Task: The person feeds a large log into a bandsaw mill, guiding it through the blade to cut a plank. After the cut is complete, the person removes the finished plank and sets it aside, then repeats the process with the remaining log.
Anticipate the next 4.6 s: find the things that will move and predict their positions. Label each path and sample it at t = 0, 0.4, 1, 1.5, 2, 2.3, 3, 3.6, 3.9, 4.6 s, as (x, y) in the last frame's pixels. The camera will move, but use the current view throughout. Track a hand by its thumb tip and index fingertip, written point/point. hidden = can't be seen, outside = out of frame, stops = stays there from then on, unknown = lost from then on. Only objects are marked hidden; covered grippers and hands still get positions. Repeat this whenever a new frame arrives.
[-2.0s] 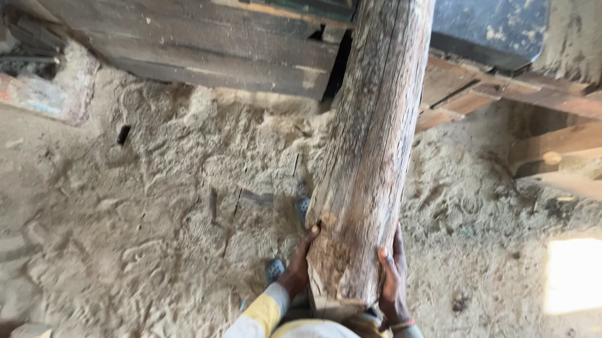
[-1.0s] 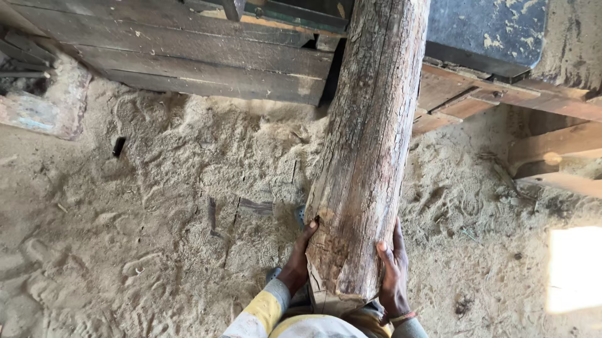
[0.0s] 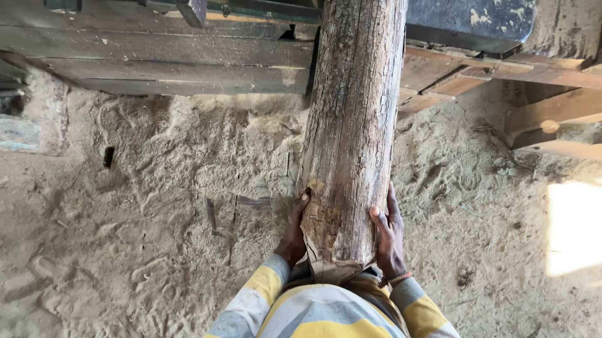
large weathered wooden log: (352, 130) (352, 124) (357, 114) (361, 98) (363, 83) (361, 70) (366, 34) (366, 2) outside outside
left hand: (305, 201)/(309, 195) (306, 194)/(306, 185) (307, 180)/(316, 175) (315, 160)/(319, 156) (317, 146)/(320, 146) (315, 131)/(324, 132) (320, 95)/(315, 107) (324, 65)/(326, 68) (320, 43)/(336, 58) outside/(338, 17)
right hand: (374, 207)/(390, 181) (374, 201)/(391, 176) (377, 188)/(396, 163) (386, 164)/(399, 143) (388, 144)/(403, 125) (387, 129)/(402, 111) (392, 86)/(406, 72) (395, 57)/(407, 46) (395, 37)/(408, 28) outside

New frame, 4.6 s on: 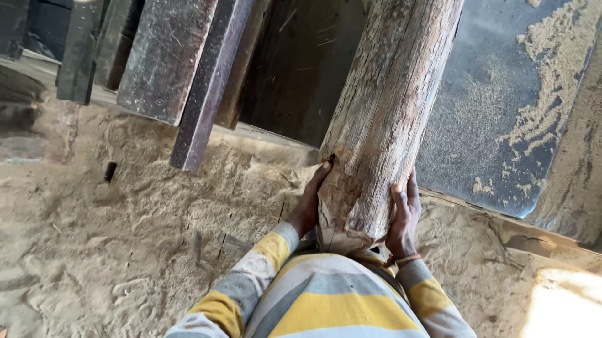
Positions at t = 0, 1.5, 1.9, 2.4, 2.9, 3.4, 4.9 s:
large weathered wooden log: (382, 117) (386, 22) (384, 17) outside outside outside outside
left hand: (325, 165)/(339, 164) (349, 120)/(343, 108) (345, 101)/(346, 95) (385, 105)/(348, 72) (386, 88)/(350, 56) (397, 68)/(362, 35) (402, 1)/(392, 13)
right hand: (399, 186)/(413, 165) (412, 101)/(424, 88) (417, 79)/(427, 65) (391, 55)/(441, 39) (393, 36)/(441, 22) (405, 13)/outside outside

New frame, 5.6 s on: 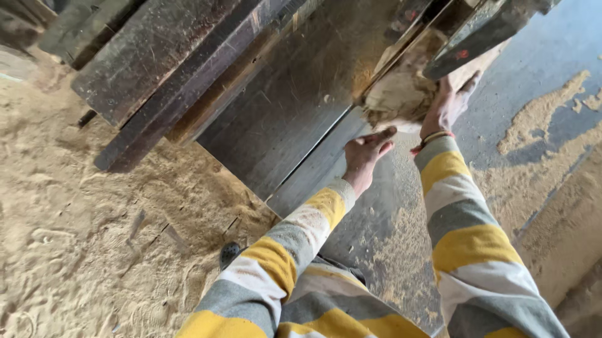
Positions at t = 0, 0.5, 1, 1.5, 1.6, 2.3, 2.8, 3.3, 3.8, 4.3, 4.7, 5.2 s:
large weathered wooden log: (423, 68) outside outside outside outside outside outside outside outside outside outside outside
left hand: (393, 132)/(386, 138) (312, 218)/(307, 194) (311, 248)/(306, 227) (308, 263)/(304, 246) (308, 268)/(302, 242) (310, 324)/(310, 284) outside outside outside outside outside outside
right hand: (444, 70)/(482, 74) (372, 222)/(389, 205) (368, 300)/(381, 283) outside outside (359, 334)/(350, 310) outside outside outside outside outside outside

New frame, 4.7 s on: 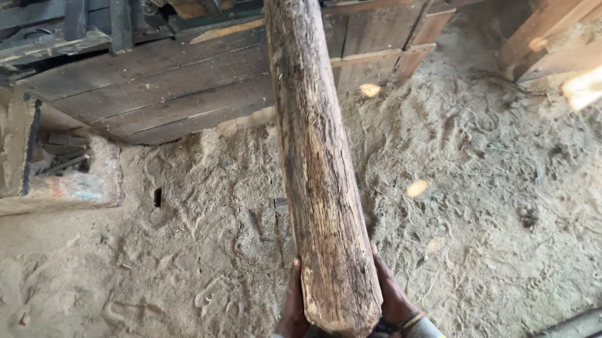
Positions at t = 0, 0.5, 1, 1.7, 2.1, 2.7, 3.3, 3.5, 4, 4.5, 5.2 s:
large weathered wooden log: (317, 164) (308, 147) (302, 142) (297, 138) (301, 136) (297, 123) (290, 106) (291, 101) (295, 78) (298, 56) (304, 39)
left hand: (292, 264)/(298, 263) (294, 249)/(295, 245) (293, 245)/(292, 243) (324, 249)/(290, 224) (328, 244)/(291, 220) (329, 235)/(293, 213) (325, 225)/(293, 203) (324, 220)/(295, 201) (327, 204)/(294, 186) (325, 187)/(295, 173) (321, 166)/(287, 154)
right hand: (377, 250)/(357, 253) (368, 234)/(346, 240) (366, 228)/(347, 233) (369, 224)/(347, 229) (372, 226)/(357, 227) (372, 224)/(362, 213) (362, 211)/(356, 196) (363, 206)/(354, 194) (363, 191)/(354, 180) (363, 172)/(351, 165) (359, 156)/(346, 153)

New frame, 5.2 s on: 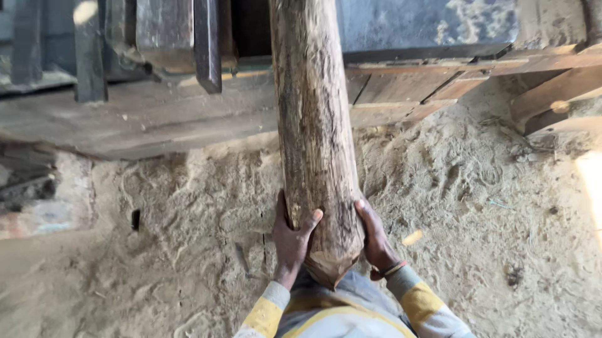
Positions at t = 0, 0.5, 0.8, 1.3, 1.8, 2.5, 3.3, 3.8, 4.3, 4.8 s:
large weathered wooden log: (316, 136) (320, 122) (318, 112) (317, 96) (317, 79) (316, 53) (310, 5) outside outside outside
left hand: (319, 215)/(283, 191) (324, 207)/(286, 183) (322, 189)/(286, 171) (322, 169)/(286, 155) (321, 148)/(286, 137) (318, 112)/(286, 107) (311, 59)/(282, 59) (302, 23)/(278, 31) (300, 5)/(274, 15) outside
right hand: (361, 204)/(345, 192) (369, 198)/(353, 189) (367, 181)/(347, 178) (362, 156)/(348, 153) (360, 133)/(348, 130) (359, 101)/(349, 102) (351, 41)/(344, 48) (343, 25)/(343, 22) outside outside

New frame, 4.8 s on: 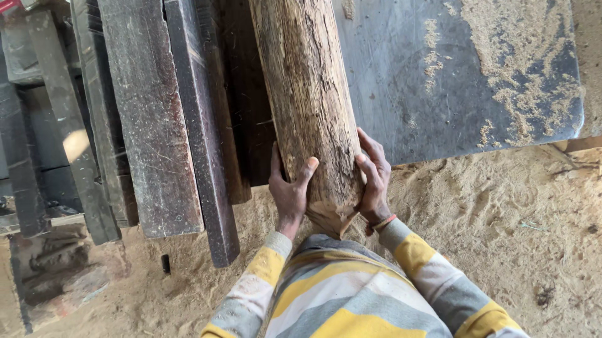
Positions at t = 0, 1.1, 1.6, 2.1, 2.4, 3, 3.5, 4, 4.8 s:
large weathered wooden log: (309, 108) (300, 68) (289, 46) (277, 27) (275, 13) outside outside outside hidden
left hand: (313, 162)/(282, 141) (304, 109)/(268, 93) (292, 79)/(256, 65) (278, 51)/(243, 38) (272, 26)/(239, 13) outside outside outside (336, 137)/(302, 123)
right hand: (362, 157)/(360, 131) (348, 82)/(344, 65) (339, 52)/(333, 39) (343, 30)/(325, 24) (347, 25)/(329, 19) (354, 21)/(337, 13) (364, 45)/(347, 38) (382, 95)/(369, 85) (406, 119)/(397, 116)

